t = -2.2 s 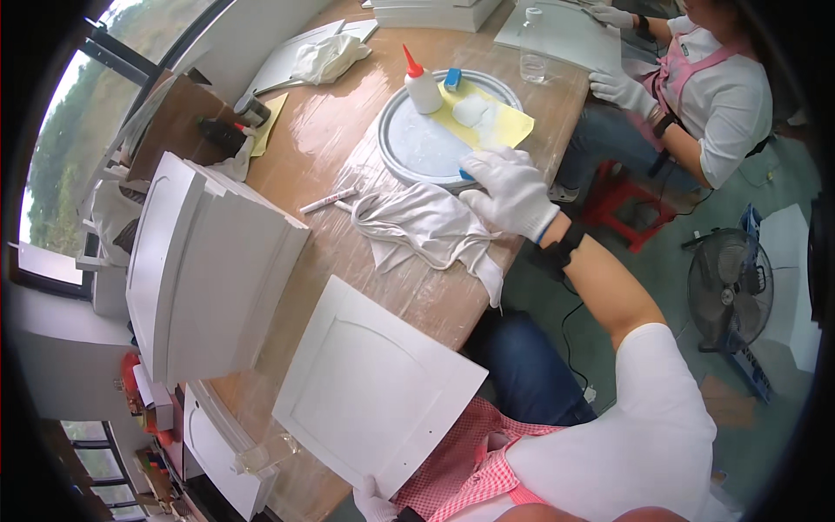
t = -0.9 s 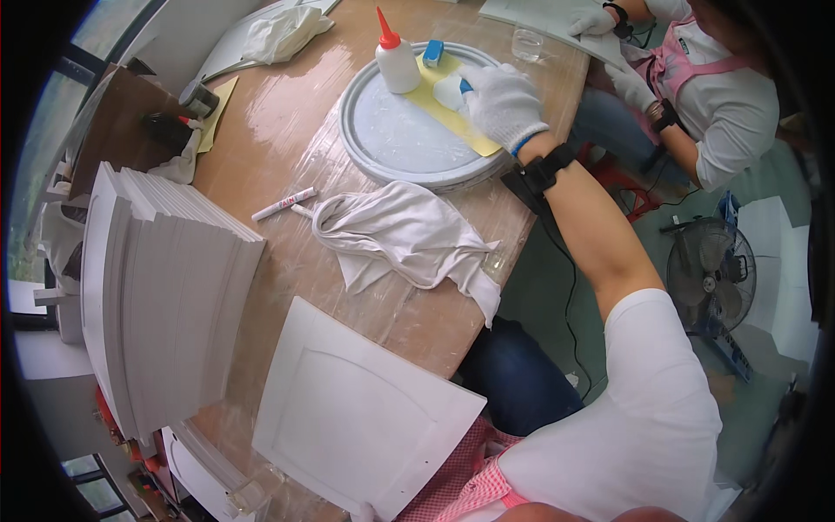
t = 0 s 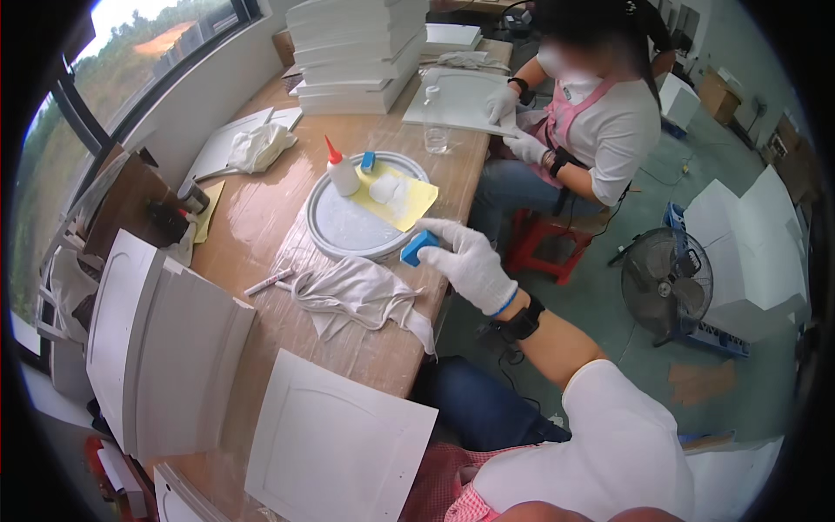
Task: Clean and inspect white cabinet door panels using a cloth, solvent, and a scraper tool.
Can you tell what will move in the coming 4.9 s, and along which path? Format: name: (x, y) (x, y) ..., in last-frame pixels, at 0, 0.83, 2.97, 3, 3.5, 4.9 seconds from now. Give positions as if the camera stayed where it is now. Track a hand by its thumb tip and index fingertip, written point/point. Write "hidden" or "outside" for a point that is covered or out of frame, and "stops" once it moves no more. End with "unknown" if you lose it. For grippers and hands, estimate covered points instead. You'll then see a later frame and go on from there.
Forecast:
blue scraper tool: (419, 248) (481, 322) (558, 324) (557, 325) (547, 333) (526, 342)
right hand: (426, 252)/(422, 225) (489, 324)/(480, 293) (567, 329)/(561, 296) (567, 329)/(561, 296) (558, 337)/(551, 303) (535, 345)/(528, 312)

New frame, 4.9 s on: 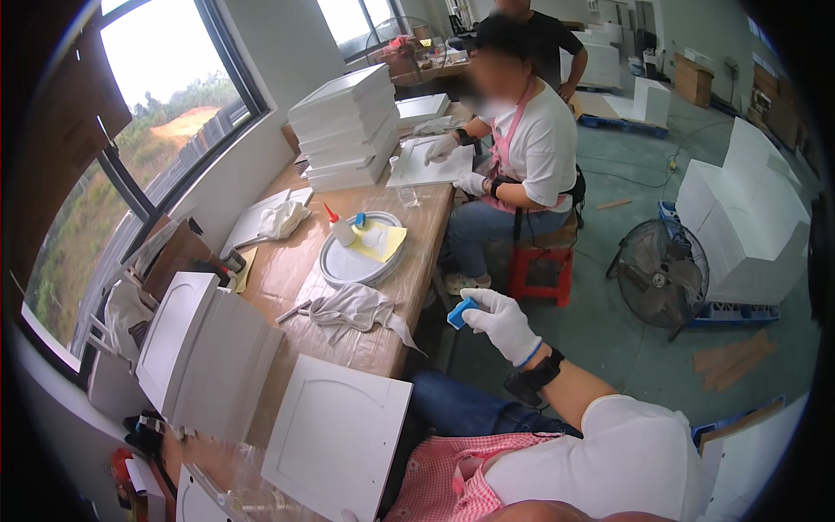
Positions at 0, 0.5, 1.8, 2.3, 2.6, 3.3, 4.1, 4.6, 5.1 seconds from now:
blue scraper tool: (462, 313) (462, 316) (602, 211) (658, 178) (640, 143) (647, 122) (513, 225) (431, 300) (499, 268)
left hand: (345, 511)/(347, 506) (337, 512)/(348, 509) (517, 382)/(523, 333) (396, 448)/(373, 421) (356, 477)/(326, 455) (374, 470)/(340, 447) outside outside outside
right hand: (465, 312)/(462, 293) (470, 311)/(465, 293) (618, 210)/(608, 204) (654, 179)/(651, 184) (622, 153)/(622, 153) (662, 122)/(657, 121) (531, 219)/(527, 216) (447, 288)/(430, 282) (516, 263)/(501, 244)

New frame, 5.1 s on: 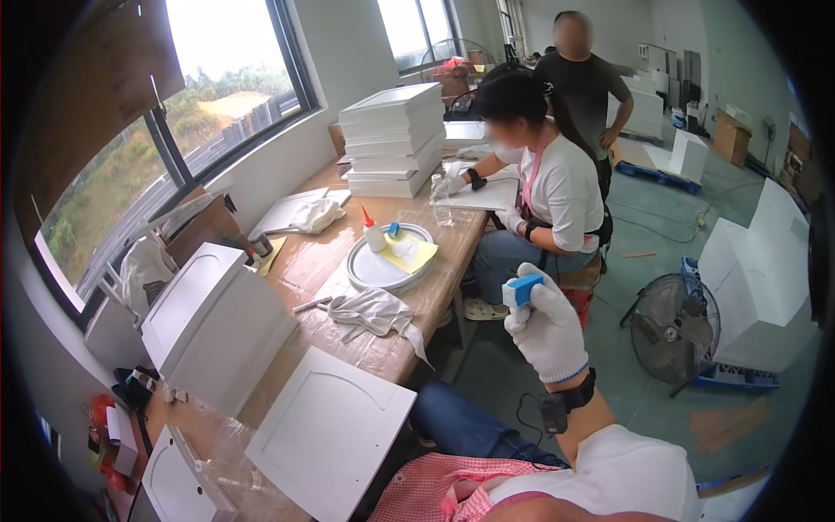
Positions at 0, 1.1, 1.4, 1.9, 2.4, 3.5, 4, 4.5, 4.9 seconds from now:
blue scraper tool: (523, 290) (479, 307) (443, 332) (399, 398) (395, 403) (398, 398) (401, 399) (411, 376) (410, 407)
white cabinet door panel: (330, 432) (327, 424) (324, 430) (290, 426) (286, 423) (293, 433) (255, 447) (280, 461) (295, 445)
left hand: outside (329, 517)/(327, 508) outside/(339, 503) outside outside outside outside/(296, 517) (305, 509)/(296, 488) outside
right hand: (539, 287)/(528, 267) (482, 309)/(486, 282) (444, 337)/(444, 313) (409, 404)/(389, 390) (408, 406)/(384, 398) (409, 402)/(389, 394) (408, 399)/(389, 390) (415, 377)/(404, 362) (418, 413)/(400, 397)

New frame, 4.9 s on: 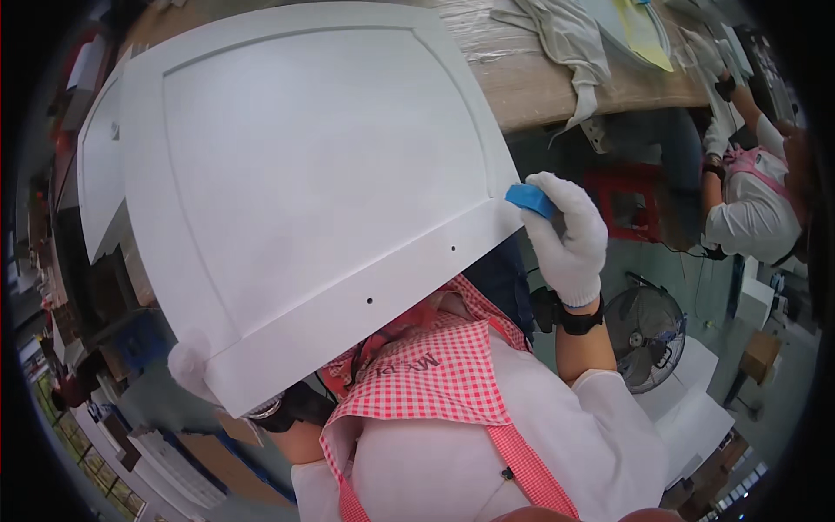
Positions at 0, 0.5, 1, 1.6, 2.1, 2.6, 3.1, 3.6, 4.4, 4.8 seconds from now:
blue scraper tool: (530, 200) (511, 193) (504, 180) (498, 190) (486, 145) (480, 88) (451, 54) (442, 43) (431, 30) (429, 23)
left hand: (174, 363)/(195, 298) (178, 376)/(198, 311) (186, 367)/(211, 301) (167, 378)/(187, 297) (162, 382)/(193, 291) (168, 378)/(203, 301) (177, 373)/(205, 296) (181, 368)/(208, 285) (191, 368)/(217, 298) (201, 381)/(223, 319)
right hand: (527, 212)/(538, 179) (514, 202)/(514, 170) (506, 190)/(506, 158) (506, 196)/(501, 164) (493, 160)/(486, 127) (485, 111)/(476, 75) (455, 75)/(451, 39) (447, 57)/(438, 24) (441, 37)/(424, 9) (435, 34)/(424, 10)

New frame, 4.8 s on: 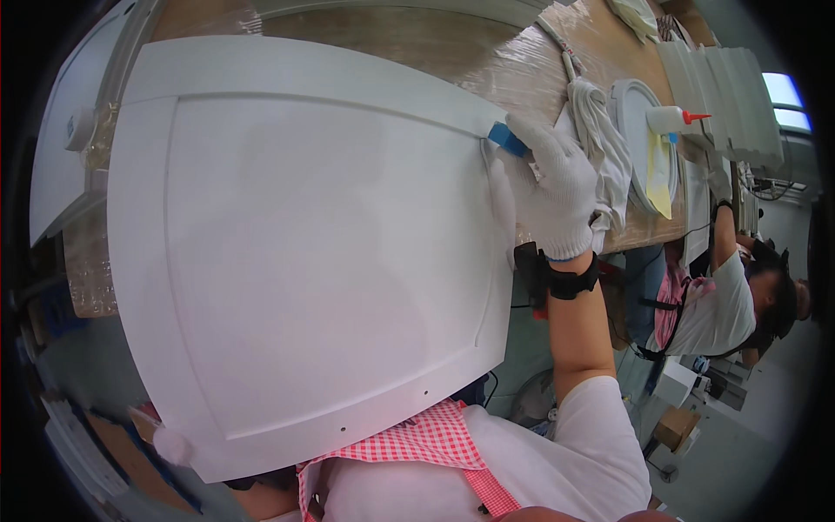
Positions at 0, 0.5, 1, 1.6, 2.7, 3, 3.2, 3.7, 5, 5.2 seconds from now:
blue scraper tool: (508, 140) (586, 193) (652, 352) (392, 514) (585, 342) (550, 341) (599, 361) (605, 341) (564, 343) (546, 348)
white cabinet door panel: (324, 257) (338, 244) (365, 368) (377, 404) (352, 252) (389, 283) (465, 318) (426, 262) (382, 248) (379, 246)
left hand: (170, 456)/(196, 398) (202, 415)/(205, 339) (232, 470)/(261, 392) (215, 462)/(304, 415) (186, 386)/(222, 321) (358, 382)/(354, 380) (480, 351)/(494, 308) (389, 347)/(352, 211) (211, 422)/(258, 340) (210, 412)/(256, 329)
right hand: (506, 153)/(512, 126) (584, 204)/(599, 173) (637, 365)/(678, 343) (401, 502)/outside (579, 345)/(603, 329) (540, 347)/(566, 330) (591, 360)/(621, 350) (603, 345)/(618, 331) (547, 352)/(569, 339) (554, 351)/(569, 333)

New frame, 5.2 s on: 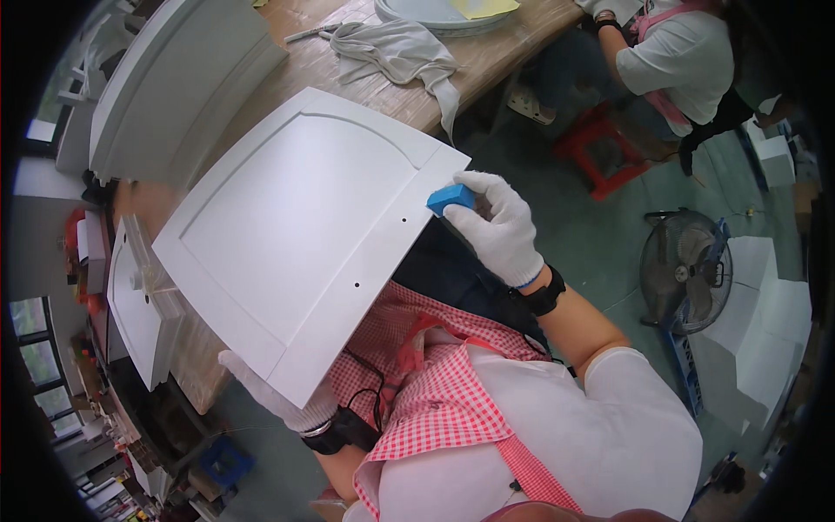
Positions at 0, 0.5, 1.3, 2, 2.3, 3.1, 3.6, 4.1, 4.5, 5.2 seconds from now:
blue scraper tool: (450, 200) (506, 108) (434, 83) (500, 124) (462, 160) (389, 262) (305, 362) (418, 233) (484, 156) (222, 195)
white cabinet door panel: (305, 234) (313, 211) (300, 217) (313, 208) (308, 203) (276, 229) (265, 233) (291, 210) (299, 205) (314, 246)
left hand: (225, 359)/(241, 308) (276, 307)/(267, 292) (405, 222)/(415, 177) (249, 319)/(240, 308) (274, 333)/(276, 311) (239, 345)/(258, 304) (228, 335)/(255, 289) (250, 336)/(250, 302) (267, 341)/(256, 307) (320, 329)/(315, 308)
right hand: (459, 195)/(466, 171) (527, 113)/(510, 105) (448, 83)/(443, 73) (507, 124)/(512, 103) (463, 171)/(478, 143) (392, 272)/(387, 244) (324, 367)/(291, 354) (418, 242)/(416, 219) (484, 160)/(495, 141) (230, 202)/(209, 172)

